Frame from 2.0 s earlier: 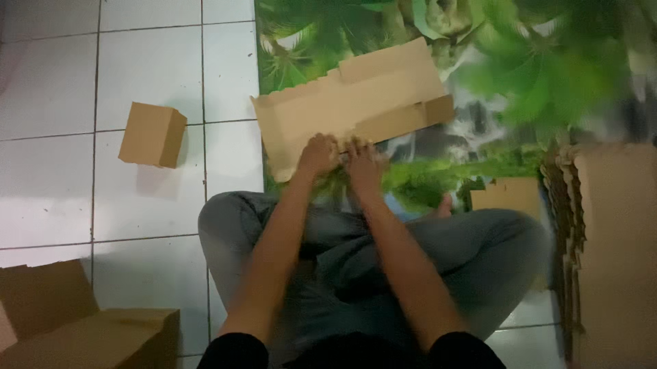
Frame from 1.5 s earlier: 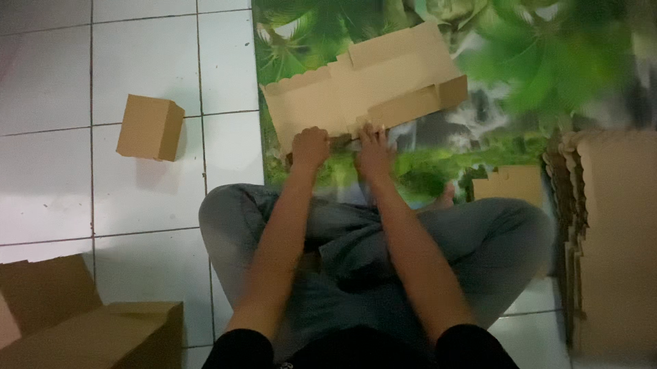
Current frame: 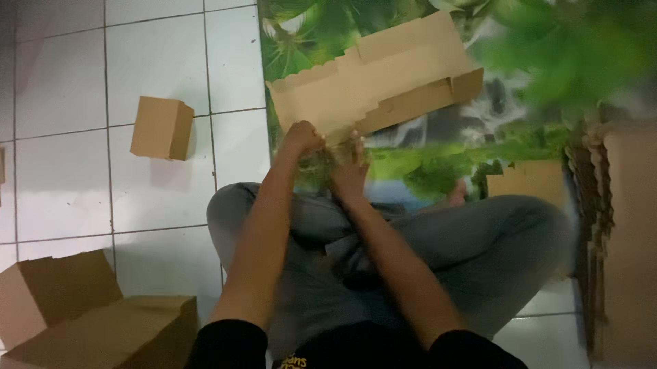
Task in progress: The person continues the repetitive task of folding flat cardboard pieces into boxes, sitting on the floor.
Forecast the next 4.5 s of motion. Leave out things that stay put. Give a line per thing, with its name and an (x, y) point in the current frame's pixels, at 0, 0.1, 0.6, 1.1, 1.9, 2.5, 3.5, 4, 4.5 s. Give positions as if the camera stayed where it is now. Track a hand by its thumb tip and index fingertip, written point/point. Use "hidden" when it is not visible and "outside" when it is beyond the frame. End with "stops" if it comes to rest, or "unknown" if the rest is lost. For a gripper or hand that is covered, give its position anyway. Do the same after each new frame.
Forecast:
flat brown cardboard box blank: (372, 81) (371, 81) (371, 85) (374, 84) (323, 77) (305, 68) (316, 68) (314, 67) (325, 77)
left hand: (317, 136)/(312, 140) (317, 138)/(312, 141) (322, 123)/(318, 136) (323, 137)/(318, 141) (334, 123)/(316, 106) (350, 141)/(324, 113) (344, 142)/(341, 118) (340, 144)/(339, 118) (347, 141)/(344, 125)
right hand: (334, 162)/(333, 144) (339, 157)/(339, 138) (324, 166)/(316, 145) (356, 156)/(355, 130) (390, 138)/(389, 141) (374, 143)/(389, 126) (342, 167)/(350, 161) (341, 168)/(347, 155) (382, 141)/(394, 130)

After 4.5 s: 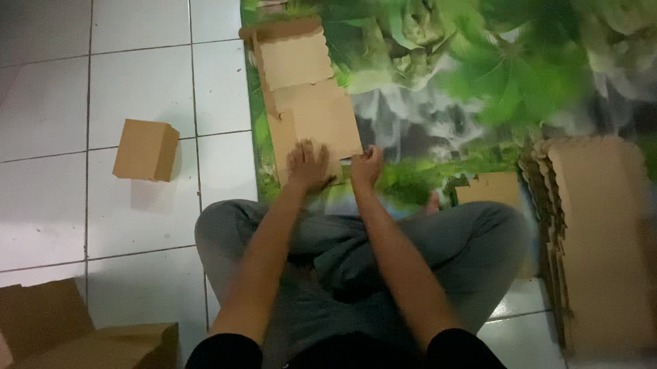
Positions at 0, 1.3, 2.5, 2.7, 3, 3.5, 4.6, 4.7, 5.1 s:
flat brown cardboard box blank: (304, 103) (298, 104) (299, 103) (301, 102) (301, 106) (310, 118) (312, 116) stops
left hand: (326, 160)/(323, 145) (335, 182)/(319, 147) (342, 180)/(324, 152) (340, 182)/(326, 152) (329, 184)/(323, 155) (338, 158)/(329, 138) (336, 157)/(331, 125) (338, 155)/(333, 124) (336, 161)/(329, 121)
right hand: (358, 158)/(367, 148) (314, 139)/(329, 119) (309, 134)/(325, 112) (304, 128)/(321, 103) (319, 164)/(331, 141) (352, 144)/(355, 140) (322, 108)/(332, 94) (325, 118)/(335, 105) (317, 112)/(334, 87)

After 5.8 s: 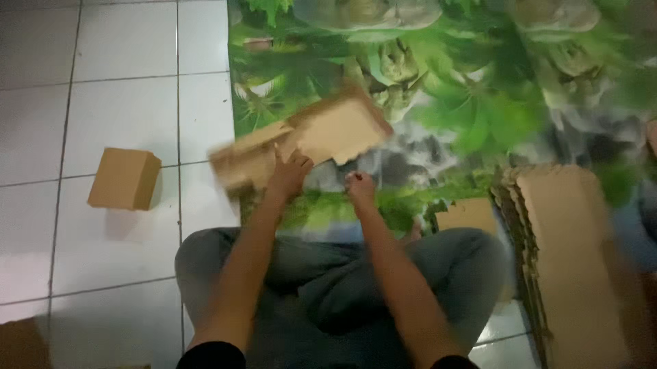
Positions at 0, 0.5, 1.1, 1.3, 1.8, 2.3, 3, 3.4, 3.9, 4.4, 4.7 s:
flat brown cardboard box blank: (303, 140) (300, 148) (301, 146) (302, 146) (299, 146) (303, 147) (304, 148) (330, 136) (343, 134) (324, 147) (328, 146)
left hand: (304, 184)/(313, 162) (310, 196)/(317, 176) (320, 191)/(323, 173) (320, 190)/(323, 175) (313, 187)/(321, 169) (317, 190)/(321, 171) (272, 176)/(270, 154) (301, 184)/(301, 191) (309, 177)/(299, 166) (289, 187)/(285, 184) (284, 190)/(279, 187)
right hand: (349, 178)/(348, 175) (336, 190)/(331, 174) (362, 183)/(370, 163) (374, 180)/(380, 168) (331, 195)/(337, 171) (365, 177)/(372, 161) (332, 182)/(334, 170) (349, 161)/(354, 153) (347, 188)/(356, 181) (357, 189)/(362, 175) (373, 190)/(378, 182)

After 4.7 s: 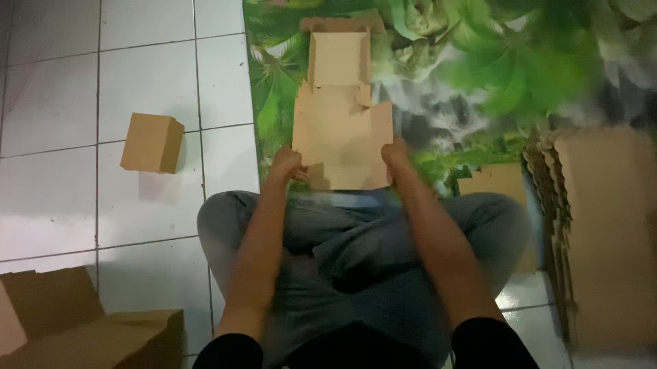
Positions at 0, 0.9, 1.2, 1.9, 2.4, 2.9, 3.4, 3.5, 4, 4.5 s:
flat brown cardboard box blank: (341, 109) (337, 110) (336, 109) (336, 94) (318, 106) (314, 106) stops
left hand: (296, 156)/(292, 152) (311, 173)/(298, 143) (308, 186)/(297, 137) (301, 141)/(299, 137) (294, 154)/(295, 154) (358, 163)/(353, 161) (356, 162)/(351, 157) stops
right hand: (386, 154)/(392, 146) (372, 163)/(387, 143) (365, 192)/(384, 135) (374, 143)/(380, 133) (367, 147)/(370, 139) (359, 145)/(366, 141) (366, 154)/(368, 147) (364, 154)/(367, 147) (362, 152)/(360, 149) (350, 146)/(361, 145)

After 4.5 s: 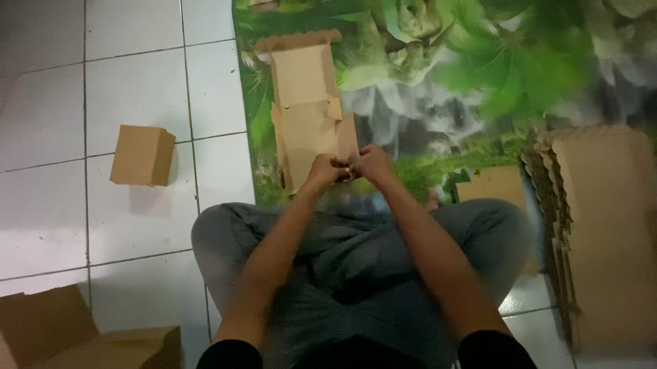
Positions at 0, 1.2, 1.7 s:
left hand: (350, 170)/(346, 164) (349, 172)/(348, 167) (327, 152)/(328, 142)
right hand: (347, 156)/(358, 155) (352, 162)/(351, 163) (363, 159)/(366, 158)

